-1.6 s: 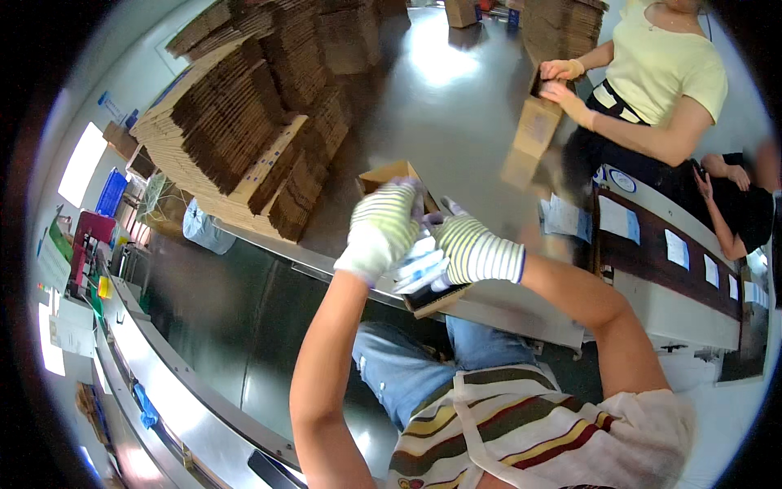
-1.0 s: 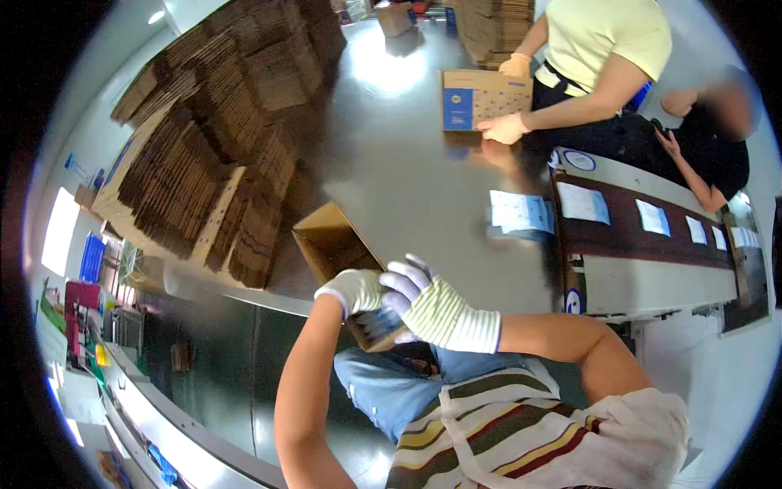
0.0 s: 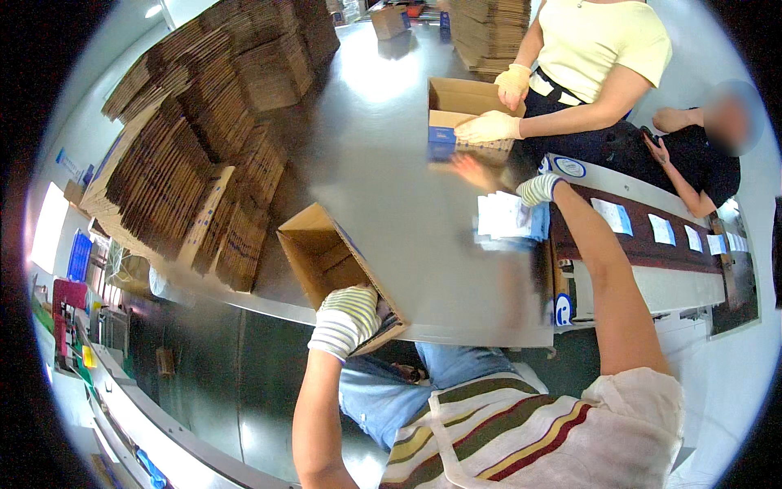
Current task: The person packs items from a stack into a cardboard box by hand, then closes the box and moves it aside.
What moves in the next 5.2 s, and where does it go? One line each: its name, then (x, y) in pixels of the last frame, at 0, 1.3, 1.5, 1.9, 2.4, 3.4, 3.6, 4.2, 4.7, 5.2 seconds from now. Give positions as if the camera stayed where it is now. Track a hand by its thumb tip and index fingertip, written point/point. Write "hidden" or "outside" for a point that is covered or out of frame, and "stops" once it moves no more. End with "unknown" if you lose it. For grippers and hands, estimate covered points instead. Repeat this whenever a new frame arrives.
brown cardboard box with blue label: (338, 275) (345, 296) (345, 296) (321, 280) (331, 285) (328, 286) (328, 285) (352, 293) (329, 279) (347, 126)
bunch of white and blue packets: (511, 218) (331, 288) (336, 295) (347, 308) (359, 323) (357, 324) (362, 321) hidden hidden hidden
bunch of white and blue packets: hidden (492, 225) (492, 225) (492, 225) (492, 225) (468, 255) (439, 285) (296, 246) (321, 257) (349, 104)
left hand: (384, 304)/(368, 303) (313, 240)/(308, 235) (336, 266)/(328, 260) (346, 287)/(338, 282) (355, 294)/(342, 280) (353, 296)/(341, 279) (356, 294)/(342, 277) (370, 291)/(353, 279) (363, 297)/(353, 284) (323, 339)/(322, 316)
right hand: (537, 204)/(528, 194) (353, 302)/(328, 255) (364, 364)/(350, 322) (355, 349)/(358, 341) (454, 241)/(454, 221) (482, 268)/(475, 232) (454, 301)/(445, 260) (313, 265)/(302, 228) (380, 371)/(354, 349) (345, 165)/(342, 138)

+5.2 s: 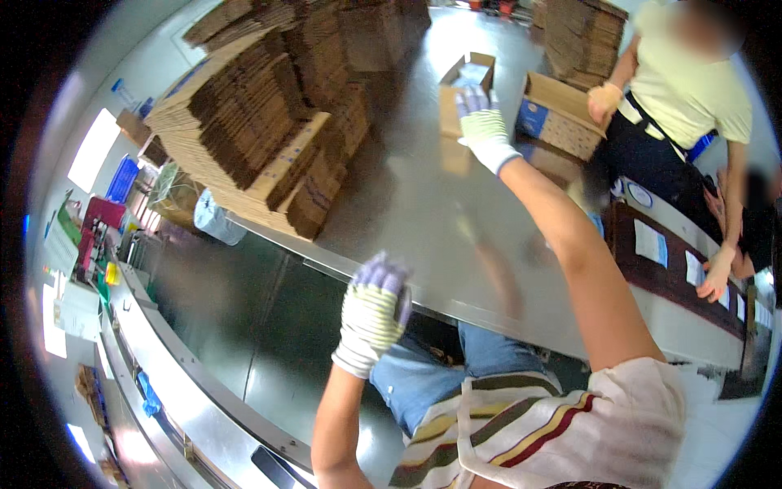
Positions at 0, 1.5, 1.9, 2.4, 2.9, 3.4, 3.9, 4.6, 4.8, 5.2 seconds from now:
brown cardboard box with blue label: hidden (436, 168) (458, 245) (457, 230) (452, 240) (443, 239) (404, 204) (434, 249) (434, 245) (428, 225)
left hand: (400, 293)/(406, 270) (343, 285)/(337, 273) (372, 252)/(359, 249) (417, 268)/(390, 227) (425, 233)/(394, 215) (477, 239)/(448, 223) (417, 227)/(390, 213) (423, 317)/(425, 304) (371, 296)/(343, 255) (436, 300)/(407, 292)
right hand: (454, 132)/(457, 106) (531, 144)/(519, 142) (554, 180)/(535, 166) (512, 195)/(510, 169) (494, 228)/(512, 226) (486, 203)/(480, 194) (508, 216)/(512, 178) (428, 281)/(433, 253) (434, 283)/(444, 257) (436, 218)/(436, 214)

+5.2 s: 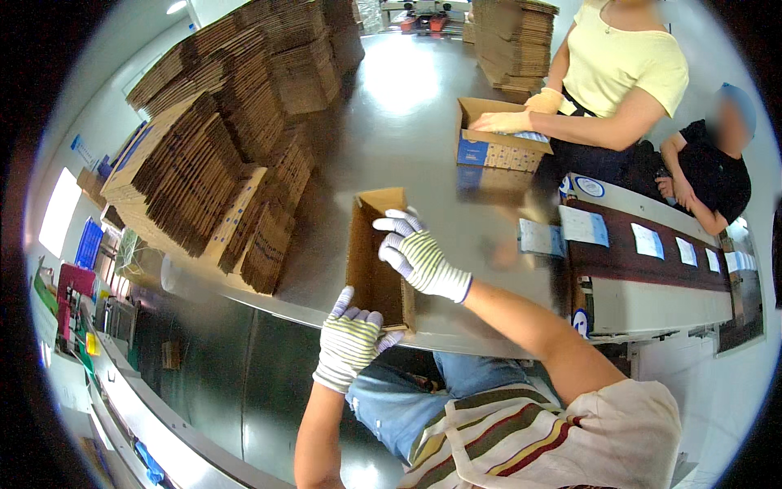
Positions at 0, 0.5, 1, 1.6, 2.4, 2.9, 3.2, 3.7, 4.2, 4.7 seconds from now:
brown cardboard box with blue label: (380, 263) (391, 256) (393, 255) (392, 256) (393, 255) (392, 254) (393, 255) (395, 253) stops
left hand: (401, 334)/(371, 332) (399, 321)/(371, 328) (380, 318)/(373, 324) (380, 318)/(373, 325) (381, 317)/(375, 326) (381, 316)/(375, 324) (380, 319)/(375, 324) (389, 314)/(373, 319) stops

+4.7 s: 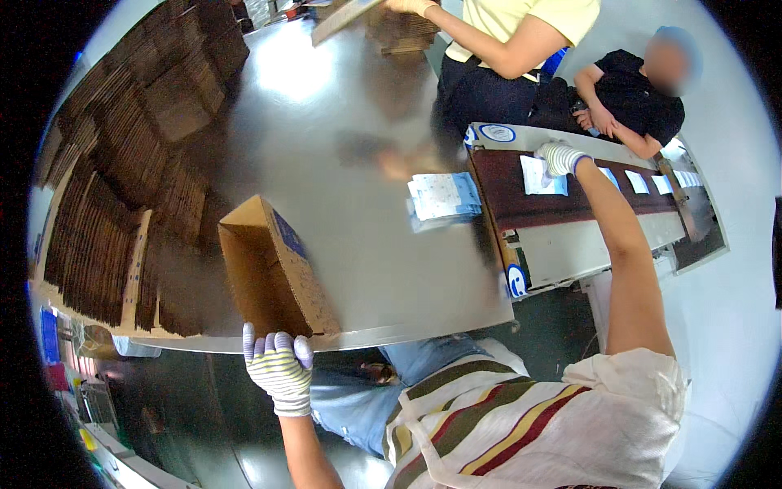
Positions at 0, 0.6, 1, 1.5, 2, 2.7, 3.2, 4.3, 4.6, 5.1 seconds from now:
brown cardboard box with blue label: (275, 269) (262, 281) (245, 289) (261, 288) (245, 318) (245, 318) (263, 296) (266, 286) (295, 304) (271, 300)
bunch of white and blue packets: (444, 197) (425, 229) (383, 287) (220, 295) (262, 305) (304, 335) hidden hidden hidden (317, 322)
bunch of white and blue packets: hidden hidden hidden (420, 212) (420, 212) (420, 212) (420, 212) (353, 228) (231, 282) (270, 286)
left hand: (295, 333)/(289, 343) (288, 336)/(284, 345) (299, 341)/(284, 337) (335, 326)/(321, 324) (205, 257)/(208, 250) (310, 308)/(301, 299) (331, 305)/(311, 297) (335, 304)/(319, 297) (336, 308)/(321, 299) (254, 228)/(251, 225)
right hand: (545, 177)/(537, 162) (442, 233)/(433, 203) (412, 264)/(397, 255) (284, 301)/(262, 246) (330, 309)/(304, 271) (334, 347)/(293, 291) (411, 204)/(403, 180) (372, 242)/(352, 205) (261, 282)/(242, 237) (296, 292)/(269, 230)

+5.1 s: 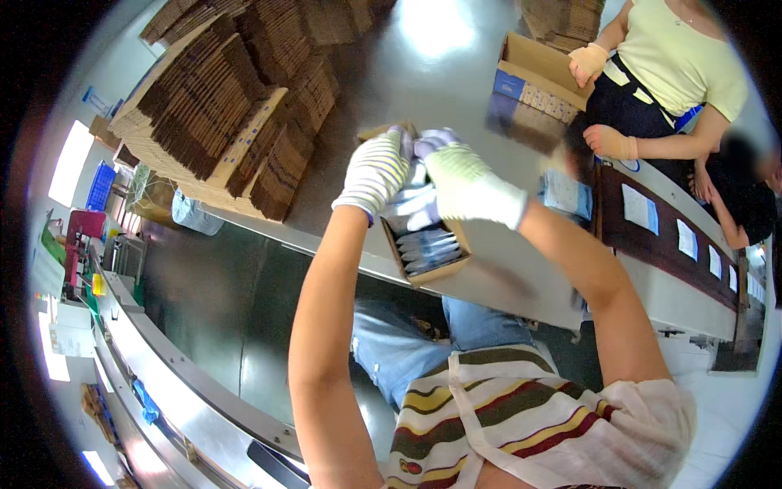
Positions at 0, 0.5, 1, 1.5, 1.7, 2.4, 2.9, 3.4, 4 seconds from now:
brown cardboard box with blue label: (415, 214) (415, 214) (422, 202) (417, 205) (414, 205) (406, 206) (400, 207) (422, 234) (409, 197)
bunch of white and blue packets: (412, 196) (413, 232) (440, 249) (438, 251) (437, 252) (437, 252) (432, 258) hidden hidden
bunch of white and blue packets: (567, 196) (567, 196) (567, 196) (567, 196) (565, 191) (537, 240) (517, 251) (370, 173) (406, 185)
left hand: (406, 140)/(401, 137) (420, 209)/(407, 209) (432, 220)/(417, 211) (429, 220)/(414, 213) (434, 219)/(418, 211) (433, 220)/(417, 209) (433, 223)/(417, 204) (449, 231)/(430, 218) (449, 231)/(438, 226)
right hand: (422, 214)/(421, 148) (428, 282)/(433, 267) (561, 173)/(558, 161) (589, 171)/(584, 161) (578, 186)/(576, 178) (547, 231)/(526, 222) (532, 229)/(516, 203) (399, 196)/(393, 142) (447, 290)/(434, 263)

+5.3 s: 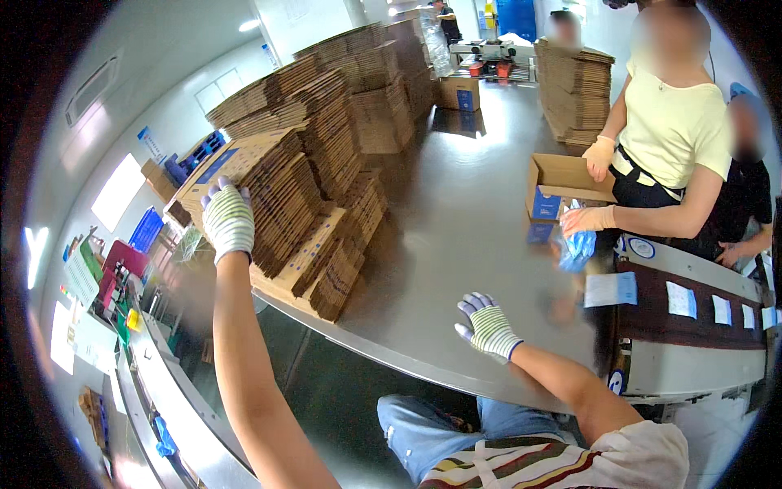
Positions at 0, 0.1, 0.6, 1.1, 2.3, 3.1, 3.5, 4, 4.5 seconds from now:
brown cardboard box with blue label: (232, 165) (236, 161) (418, 191) (459, 304) (453, 317) (453, 301) (454, 300) (450, 300) (414, 278)
left hand: (247, 186)/(225, 170) (244, 188)/(229, 176) (332, 301)/(319, 281) (385, 340)/(364, 322) (401, 308)/(372, 283) (457, 288)/(448, 292) (455, 280)/(444, 286) (470, 332)/(451, 297) (424, 322)/(403, 305)
right hand: (462, 326)/(466, 303) (462, 325)/(466, 302) (482, 293)/(480, 283) (555, 266)/(544, 256) (492, 328)/(513, 306) (485, 299)/(483, 282) (465, 285)/(478, 287) (457, 285)/(473, 286) (509, 295)/(531, 243)

